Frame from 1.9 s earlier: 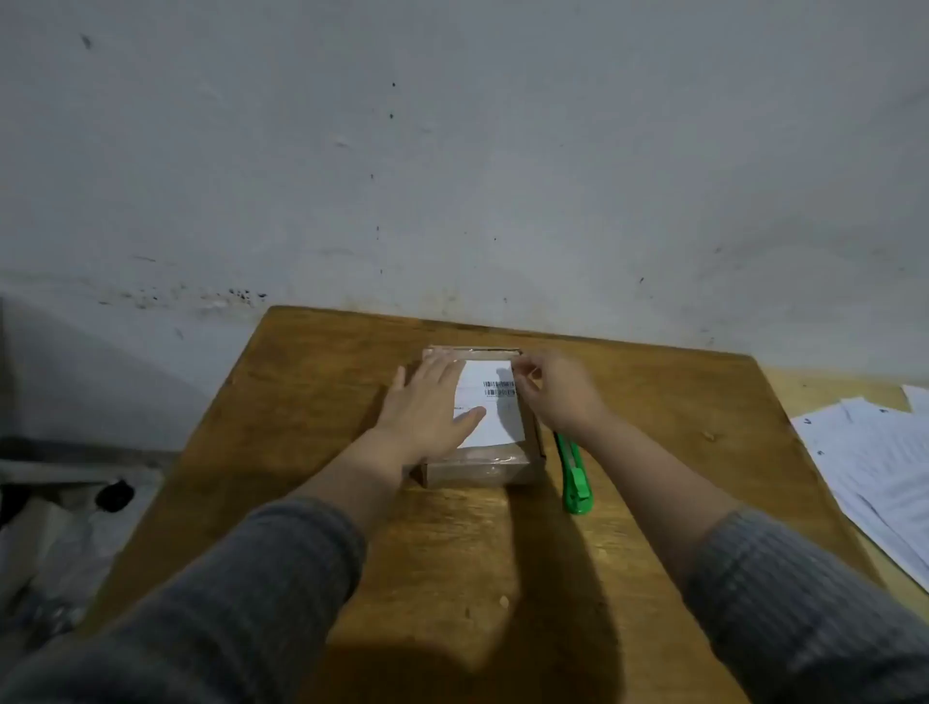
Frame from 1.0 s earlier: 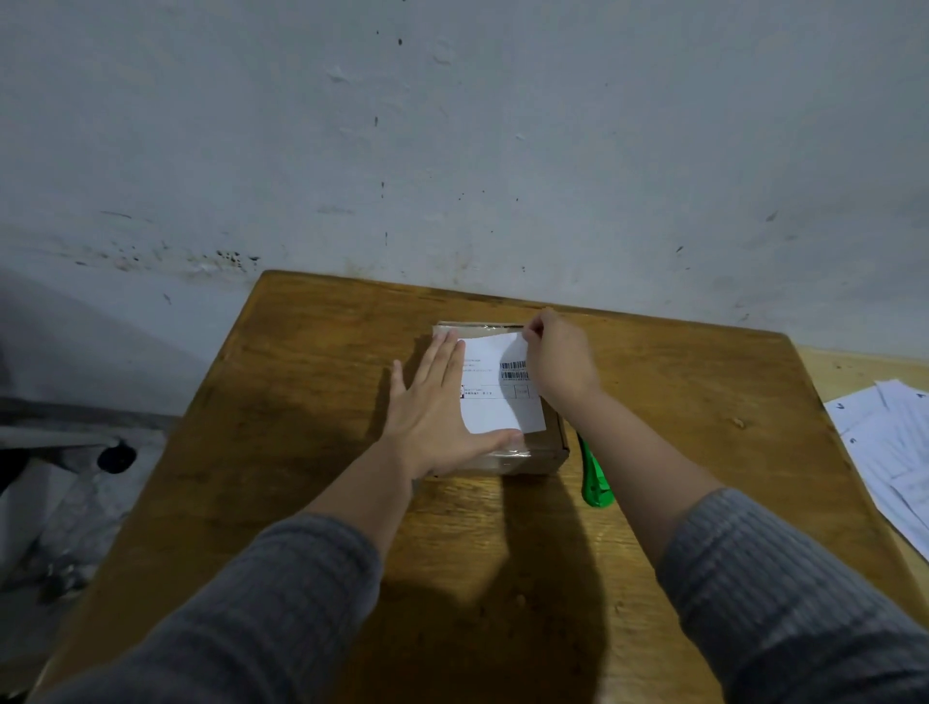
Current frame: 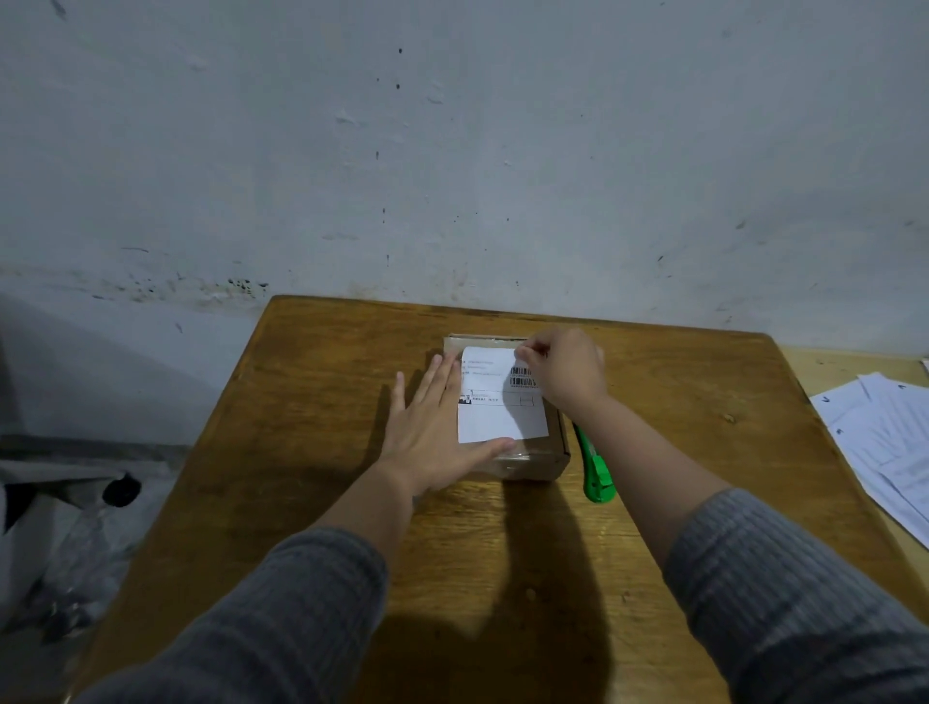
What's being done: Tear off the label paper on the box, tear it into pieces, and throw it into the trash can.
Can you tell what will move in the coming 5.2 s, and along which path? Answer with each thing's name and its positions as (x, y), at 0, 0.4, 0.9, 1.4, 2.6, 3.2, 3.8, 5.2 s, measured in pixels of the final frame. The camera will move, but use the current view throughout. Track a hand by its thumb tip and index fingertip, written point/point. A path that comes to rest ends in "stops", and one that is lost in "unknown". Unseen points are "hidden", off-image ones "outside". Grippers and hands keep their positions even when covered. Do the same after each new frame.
white barcode label: (502, 395) (508, 390) (495, 399) (496, 394) (618, 411) (775, 593) outside outside
left hand: (516, 437)/(460, 350) (514, 438)/(468, 350) (498, 435)/(450, 351) (499, 432)/(457, 353) (604, 374)/(599, 358) (761, 520)/(767, 527) outside outside
right hand: (518, 346)/(517, 355) (533, 338)/(530, 351) (500, 356)/(498, 353) (503, 347)/(489, 333) (634, 348)/(629, 363) (801, 531)/(786, 515) outside outside

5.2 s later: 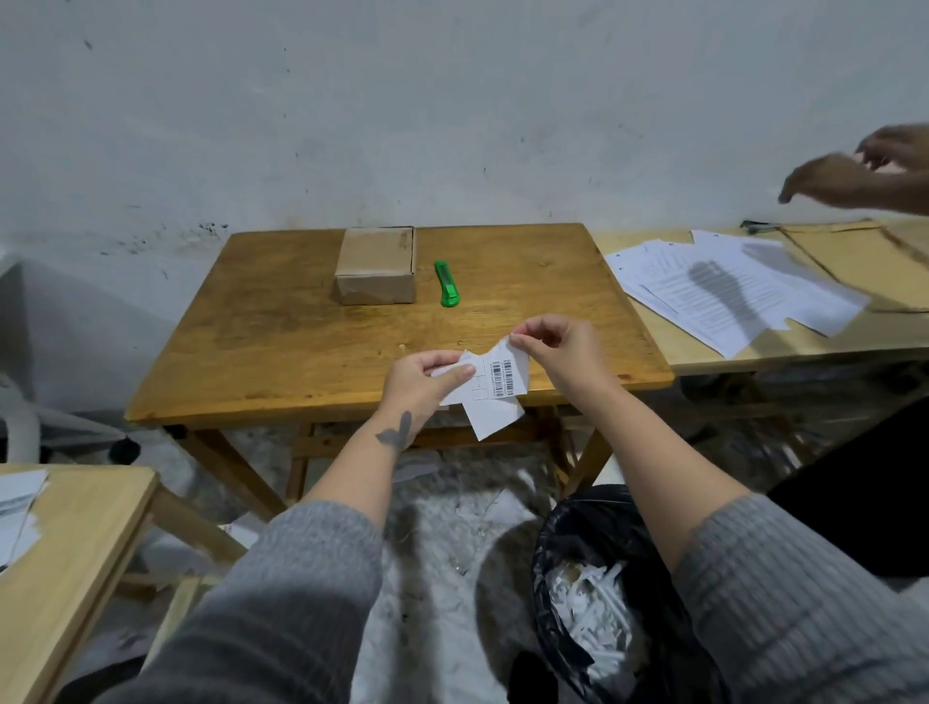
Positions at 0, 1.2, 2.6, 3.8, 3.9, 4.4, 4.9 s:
white barcode label: (488, 385) (469, 377) (630, 469) hidden hidden hidden hidden
left hand: (474, 367)/(469, 356) (469, 342)/(474, 347) (618, 435)/(628, 438) (634, 482)/(633, 477) (616, 444)/(618, 439) (463, 318)/(466, 311) (382, 263)/(390, 260)
right hand: (512, 336)/(510, 336) (462, 351)/(470, 361) (635, 449)/(631, 447) (656, 490)/(648, 480) (641, 453)/(631, 445) (505, 313)/(497, 313) (444, 271)/(445, 270)

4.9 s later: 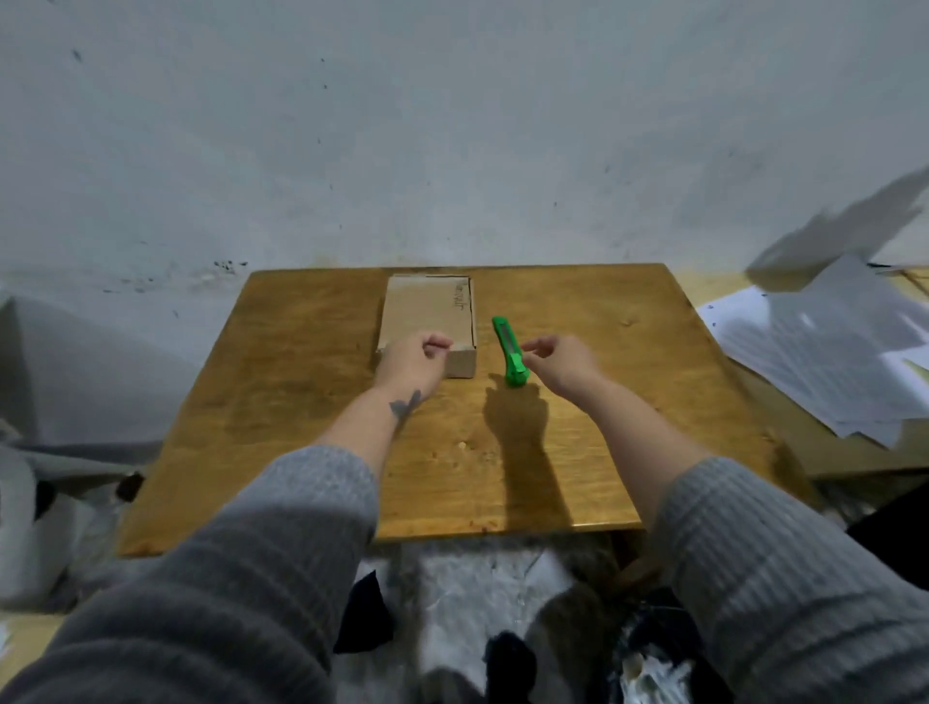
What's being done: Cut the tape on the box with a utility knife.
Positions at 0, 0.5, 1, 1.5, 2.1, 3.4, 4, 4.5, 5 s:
green utility knife: (509, 351) (508, 340) (513, 286) (453, 264) (434, 264) (497, 266) (494, 268) (458, 317) (444, 320)
left hand: (443, 345)/(452, 338) (432, 312)/(415, 291) (433, 311)/(411, 288) (438, 312)/(404, 285) (436, 312)/(404, 286) (436, 309)/(404, 285) (446, 292)/(413, 273) (422, 347)/(411, 292) (422, 348)/(411, 293)
right hand: (522, 354)/(520, 348) (501, 359)/(522, 326) (511, 300)/(509, 278) (465, 267)/(451, 250) (446, 258)/(430, 248) (513, 268)/(495, 257) (501, 273)/(501, 256) (470, 324)/(456, 304) (455, 323)/(439, 308)

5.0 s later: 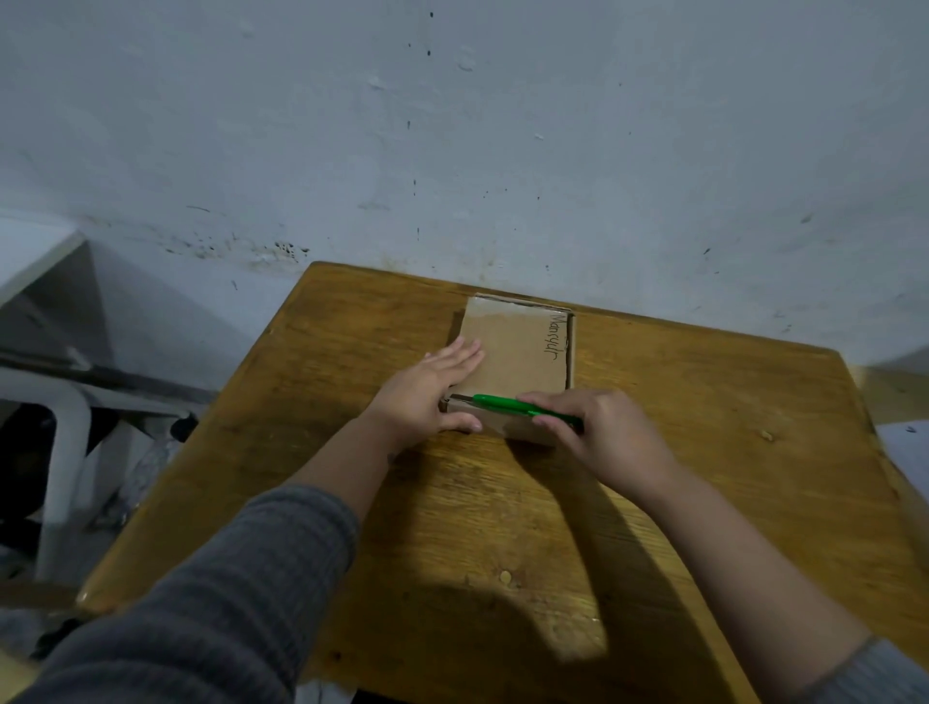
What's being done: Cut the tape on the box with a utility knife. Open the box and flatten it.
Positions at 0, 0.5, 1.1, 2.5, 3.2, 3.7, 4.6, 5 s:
brown cardboard box: (511, 364) (510, 367) (513, 364) (521, 361) (521, 362) (517, 368) (518, 367) (531, 372)
green utility knife: (520, 408) (518, 408) (540, 402) (702, 396) (680, 407) stops
left hand: (483, 424)/(483, 344) (482, 425)/(485, 345) (508, 423)/(508, 341) (569, 422)/(553, 335) (566, 403)/(550, 333) (550, 397)/(535, 333) stops
right hand: (533, 418)/(516, 388) (535, 417)/(514, 387) (560, 405)/(536, 380) (717, 398)/(719, 374) (626, 374)/(633, 349) (599, 408)/(601, 389) (575, 425)/(570, 395) (615, 438)/(636, 406)

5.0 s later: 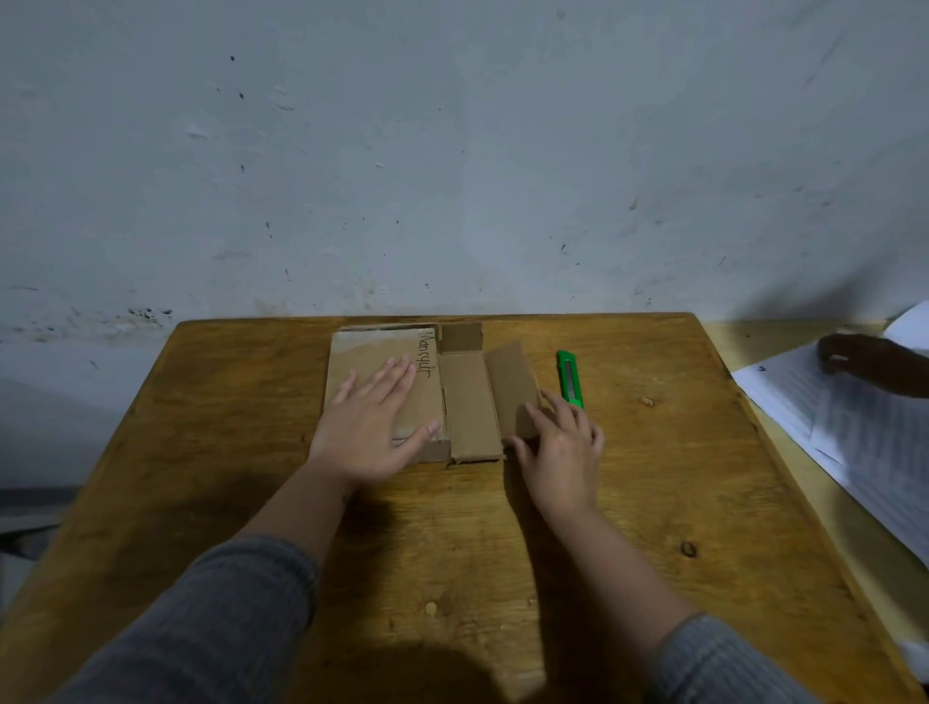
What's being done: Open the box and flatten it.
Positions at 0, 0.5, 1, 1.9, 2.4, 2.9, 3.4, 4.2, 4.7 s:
brown cardboard box: (421, 393) (416, 392) (391, 403) (354, 553) (355, 552) (357, 517) (365, 474) (354, 489) (357, 494)
left hand: (434, 418)/(415, 357) (435, 416)/(413, 355) (388, 436)/(382, 400) (289, 555)/(269, 477) (290, 559)/(264, 472) (296, 494)/(288, 441) (301, 476)/(289, 421) (315, 493)/(289, 426) (301, 529)/(284, 460)
right hand: (514, 437)/(528, 402) (494, 377)/(487, 354) (476, 353)/(460, 348) (436, 555)/(429, 516) (444, 520)/(431, 485) (424, 450)/(433, 384) (421, 327)/(426, 297) (405, 415)/(429, 355) (335, 565)/(349, 502)

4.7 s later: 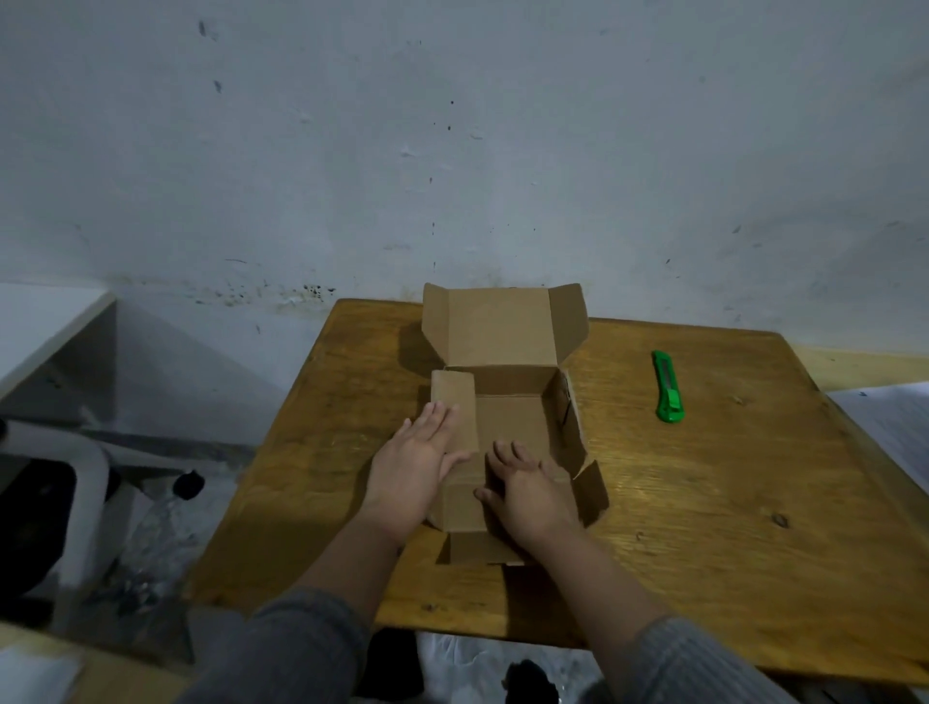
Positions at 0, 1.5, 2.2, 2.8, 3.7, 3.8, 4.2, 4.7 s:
brown cardboard box: (505, 428) (501, 427) (507, 435) (510, 431) (512, 409) (511, 419) stops
left hand: (468, 443)/(456, 392) (469, 433)/(451, 373) (511, 445)/(474, 385) (506, 473)/(465, 398) (513, 452)/(470, 385) (517, 468)/(477, 398) stops
right hand: (482, 482)/(489, 440) (591, 430)/(575, 382) (590, 398)/(598, 381) (568, 329)/(579, 312) (591, 344)/(608, 317) (590, 346)/(608, 320) (570, 355)/(588, 335) (593, 369)/(591, 344)

